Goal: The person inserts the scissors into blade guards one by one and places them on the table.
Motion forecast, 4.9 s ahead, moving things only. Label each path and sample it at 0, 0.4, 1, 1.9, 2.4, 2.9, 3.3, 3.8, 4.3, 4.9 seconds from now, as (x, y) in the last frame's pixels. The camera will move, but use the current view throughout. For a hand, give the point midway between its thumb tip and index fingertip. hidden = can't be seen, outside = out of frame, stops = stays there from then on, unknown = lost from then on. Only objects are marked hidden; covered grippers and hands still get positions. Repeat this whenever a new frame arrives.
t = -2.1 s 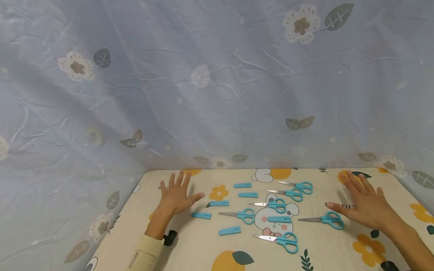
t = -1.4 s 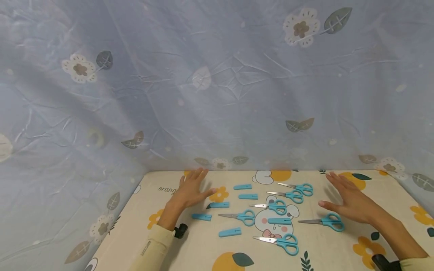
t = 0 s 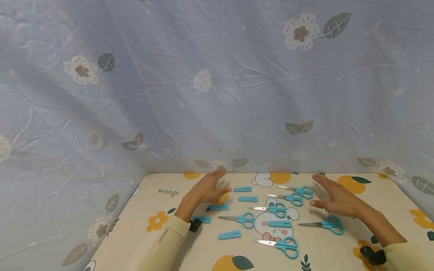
blue blade guard: (242, 189) (242, 189) (242, 189) (242, 189) (245, 190) (246, 190) (246, 191) (247, 189) (250, 187) (253, 188)
left hand: (228, 179) (234, 178) (240, 180) (246, 186) (245, 189) (244, 190) (244, 190) (244, 188) (248, 187) (251, 187)
right hand: (309, 189) (308, 189) (304, 190) (301, 193) (301, 193) (302, 192) (301, 189) (300, 185) (297, 187) (292, 189)

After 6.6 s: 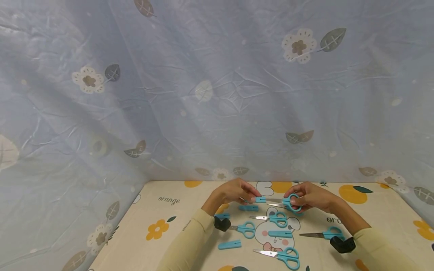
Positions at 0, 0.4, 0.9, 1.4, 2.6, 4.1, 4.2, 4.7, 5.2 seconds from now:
blue-handled scissors: (285, 201) (285, 202) (282, 202) (280, 202) (278, 202) (276, 206) stops
right hand: (286, 199) (284, 200) (281, 201) (279, 201) (277, 200) (274, 203) stops

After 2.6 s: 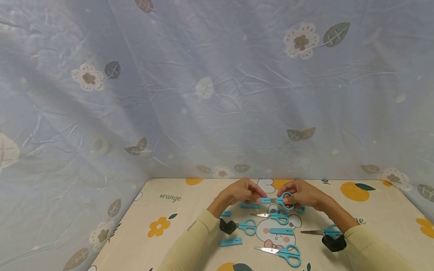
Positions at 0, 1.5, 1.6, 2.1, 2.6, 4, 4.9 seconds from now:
blue-handled scissors: (279, 200) (277, 204) (277, 204) (277, 203) (276, 202) (274, 203) (271, 192)
blue blade guard: (264, 200) (266, 204) (266, 204) (267, 203) (267, 202) (266, 202) (262, 192)
left hand: (262, 199) (262, 202) (262, 202) (263, 201) (264, 201) (263, 201) (258, 190)
right hand: (278, 198) (275, 200) (276, 200) (274, 200) (274, 200) (272, 199) (271, 187)

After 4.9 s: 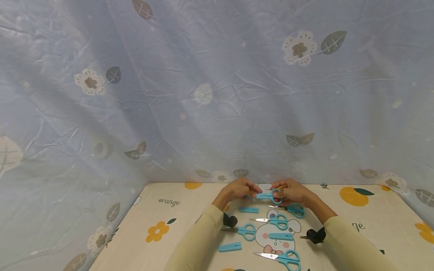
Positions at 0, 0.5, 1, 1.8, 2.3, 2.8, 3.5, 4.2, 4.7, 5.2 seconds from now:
left hand: (258, 194) (255, 191) (255, 190) (249, 189) (246, 192) (247, 195) (249, 201) (250, 208) (249, 211) (250, 212)
right hand: (270, 191) (272, 189) (275, 188) (284, 192) (290, 197) (292, 202) (292, 208) (291, 212) stops

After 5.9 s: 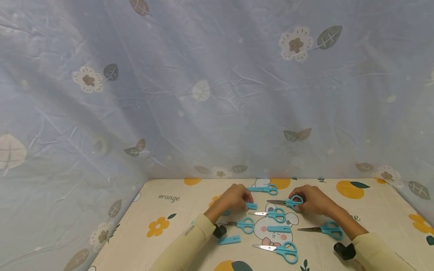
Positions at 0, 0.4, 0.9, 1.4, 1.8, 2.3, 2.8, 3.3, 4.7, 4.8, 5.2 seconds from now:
blue-handled scissors: (289, 202) (289, 201) (289, 202) (287, 204) (286, 204) (286, 203) (284, 204) (283, 205) (281, 205) stops
blue blade guard: (251, 205) (249, 205) (249, 202) (249, 201) (250, 201) (253, 201) (253, 202) (255, 203) (259, 205) stops
left hand: (247, 206) (247, 206) (246, 202) (246, 201) (247, 201) (249, 201) (250, 202) (251, 203) (256, 204) stops
right hand: (291, 204) (290, 200) (290, 199) (288, 201) (287, 200) (287, 200) (285, 200) (284, 201) (280, 202) stops

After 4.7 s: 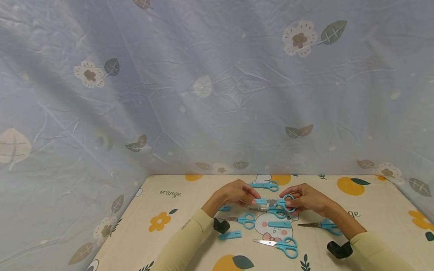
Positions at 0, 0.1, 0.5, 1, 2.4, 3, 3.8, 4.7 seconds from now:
blue-handled scissors: (281, 202) (281, 202) (280, 202) (278, 202) (274, 204) stops
right hand: (281, 198) (281, 199) (279, 199) (277, 198) (274, 200) stops

